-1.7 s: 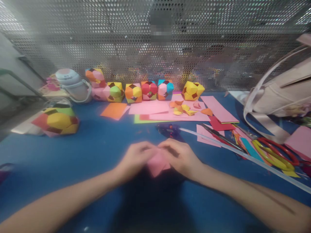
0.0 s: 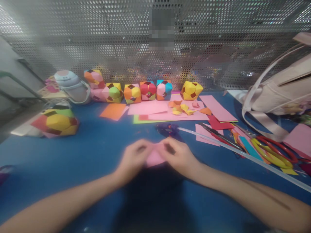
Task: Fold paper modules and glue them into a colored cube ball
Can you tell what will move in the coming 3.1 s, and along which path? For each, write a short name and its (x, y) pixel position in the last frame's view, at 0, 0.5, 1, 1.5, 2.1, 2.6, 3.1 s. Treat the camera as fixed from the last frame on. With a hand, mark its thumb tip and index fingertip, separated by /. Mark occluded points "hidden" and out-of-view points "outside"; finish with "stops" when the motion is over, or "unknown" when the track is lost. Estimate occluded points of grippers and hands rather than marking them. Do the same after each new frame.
pink folded paper module: (155, 156) (157, 159) (156, 160) (146, 142) (146, 141) (146, 145) (146, 144)
dark blue hot glue gun: (169, 131) (169, 131) (169, 131) (169, 131) (171, 135) (163, 145) (164, 144)
left hand: (153, 147)/(153, 152) (155, 148)/(156, 151) (154, 149)/(155, 153) (142, 136)/(141, 138) (142, 135)/(142, 138) (145, 137)/(143, 142) (144, 138)/(143, 142)
right hand: (160, 148)/(160, 150) (161, 148)/(159, 151) (161, 149)/(158, 152) (178, 151)/(190, 153) (166, 140)/(167, 139) (163, 148)/(166, 149) (165, 148)/(168, 149)

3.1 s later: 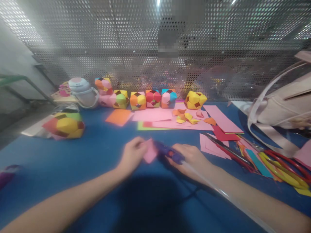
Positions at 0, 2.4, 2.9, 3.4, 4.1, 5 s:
pink folded paper module: (150, 151) (151, 151) (155, 157) (162, 171) (163, 173) (165, 175)
dark blue hot glue gun: (169, 153) (173, 139) stops
left hand: (148, 145)/(147, 149) (148, 144)/(146, 148) (150, 150)/(148, 153) (158, 161)/(156, 163) (160, 158)/(161, 163) (159, 164)/(158, 167)
right hand: (169, 157)/(172, 158) (170, 143)/(170, 142) (180, 171)/(199, 180) (165, 160)/(164, 162) (170, 160)/(161, 165) (165, 161)/(164, 169)

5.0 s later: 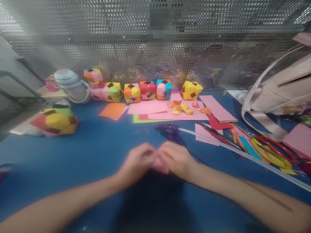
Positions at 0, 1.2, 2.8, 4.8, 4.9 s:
pink folded paper module: (160, 164) (152, 149) (35, 189) (169, 115) (169, 116)
left hand: (155, 155)/(154, 158) (150, 142)/(151, 145) (49, 182)/(47, 191) (169, 112)/(170, 110) (167, 115)/(169, 112)
right hand: (160, 151)/(159, 159) (158, 147)/(156, 146) (72, 135)/(86, 136) (181, 106)/(176, 106) (179, 108)/(173, 106)

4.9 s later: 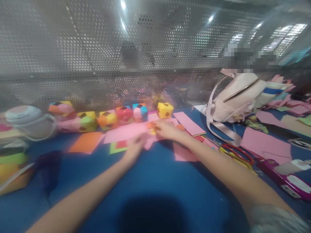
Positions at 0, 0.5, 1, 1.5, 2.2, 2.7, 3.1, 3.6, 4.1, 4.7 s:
pink folded paper module: (149, 140) (139, 145) (149, 151) (150, 153) (149, 149) (149, 148) (150, 148) (147, 147) stops
orange folded paper module: hidden (157, 124) (159, 150) (160, 151) (160, 148) (159, 149) (157, 151) (149, 157) stops
left hand: (146, 140)/(149, 136) (139, 139)/(143, 136) (147, 161)/(151, 146) (147, 158)/(152, 149) (149, 154)/(148, 145) (149, 154)/(148, 145) (148, 154)/(150, 144) (140, 144)/(143, 141) (142, 147)/(145, 145) (141, 146)/(144, 144)
right hand: (157, 130)/(152, 129) (157, 127)/(154, 122) (163, 156)/(158, 151) (160, 155)/(155, 149) (159, 153)/(156, 148) (158, 153)/(155, 146) (156, 157)/(153, 147) (165, 139)/(160, 137) (152, 126)/(148, 127) (150, 126)/(148, 126)

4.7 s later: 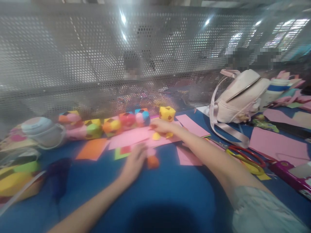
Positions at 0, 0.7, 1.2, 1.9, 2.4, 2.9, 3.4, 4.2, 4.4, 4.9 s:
orange folded paper module: hidden (165, 130) (170, 150) (169, 148) (168, 148) (170, 151) (169, 144) (160, 155) stops
orange folded paper module: (153, 127) (163, 124) (159, 128) (151, 137) (150, 142) (146, 155) (147, 158) (150, 156) (151, 156) (153, 156)
left hand: (145, 151)/(148, 149) (142, 143)/(144, 139) (156, 140)/(154, 145) (149, 133)/(149, 133) (152, 134)/(153, 134) (150, 148)/(149, 142) (150, 152)/(152, 149) (150, 150)/(151, 149) (149, 150)/(151, 150) (154, 149)/(155, 147)
right hand: (153, 130)/(151, 130) (164, 121)/(159, 122) (169, 141)/(163, 143) (167, 155)/(154, 149) (169, 148)/(161, 145) (172, 154)/(166, 149) (169, 150)/(164, 141) (169, 161)/(159, 155) (169, 160)/(160, 155) (167, 164)/(159, 153)

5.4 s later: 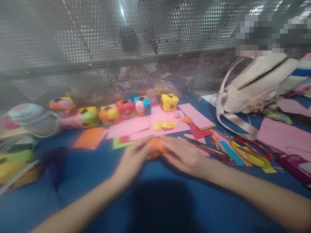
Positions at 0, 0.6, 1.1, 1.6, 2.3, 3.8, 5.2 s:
pink folded paper module: hidden (151, 143) (143, 140) (112, 139) (110, 145) stops
orange folded paper module: (153, 155) (153, 155) (141, 150) (116, 153) (113, 154) stops
orange folded paper module: (161, 146) (169, 141) (172, 145) stops
orange folded paper module: (154, 144) (163, 138) (165, 141) stops
yellow folded paper module: (157, 126) (157, 126) (157, 126) (157, 126) (157, 126) (157, 126) (151, 138)
yellow folded paper module: (165, 125) (165, 125) (165, 125) (166, 125) hidden hidden (167, 136)
yellow folded paper module: (172, 125) (172, 125) (172, 125) (172, 124) (166, 144) (199, 159) (199, 159)
left hand: (152, 144)/(154, 137) (143, 152)/(156, 141) (135, 141)/(146, 141) (112, 148)/(125, 144) (159, 140)/(165, 132) (146, 133)/(148, 130) (151, 140)/(151, 133)
right hand: (168, 155)/(159, 141) (173, 145)/(168, 141) (176, 137)/(173, 130) (171, 129)/(165, 127) (162, 138)/(161, 135) (159, 128)/(157, 126) (171, 140)/(170, 130)

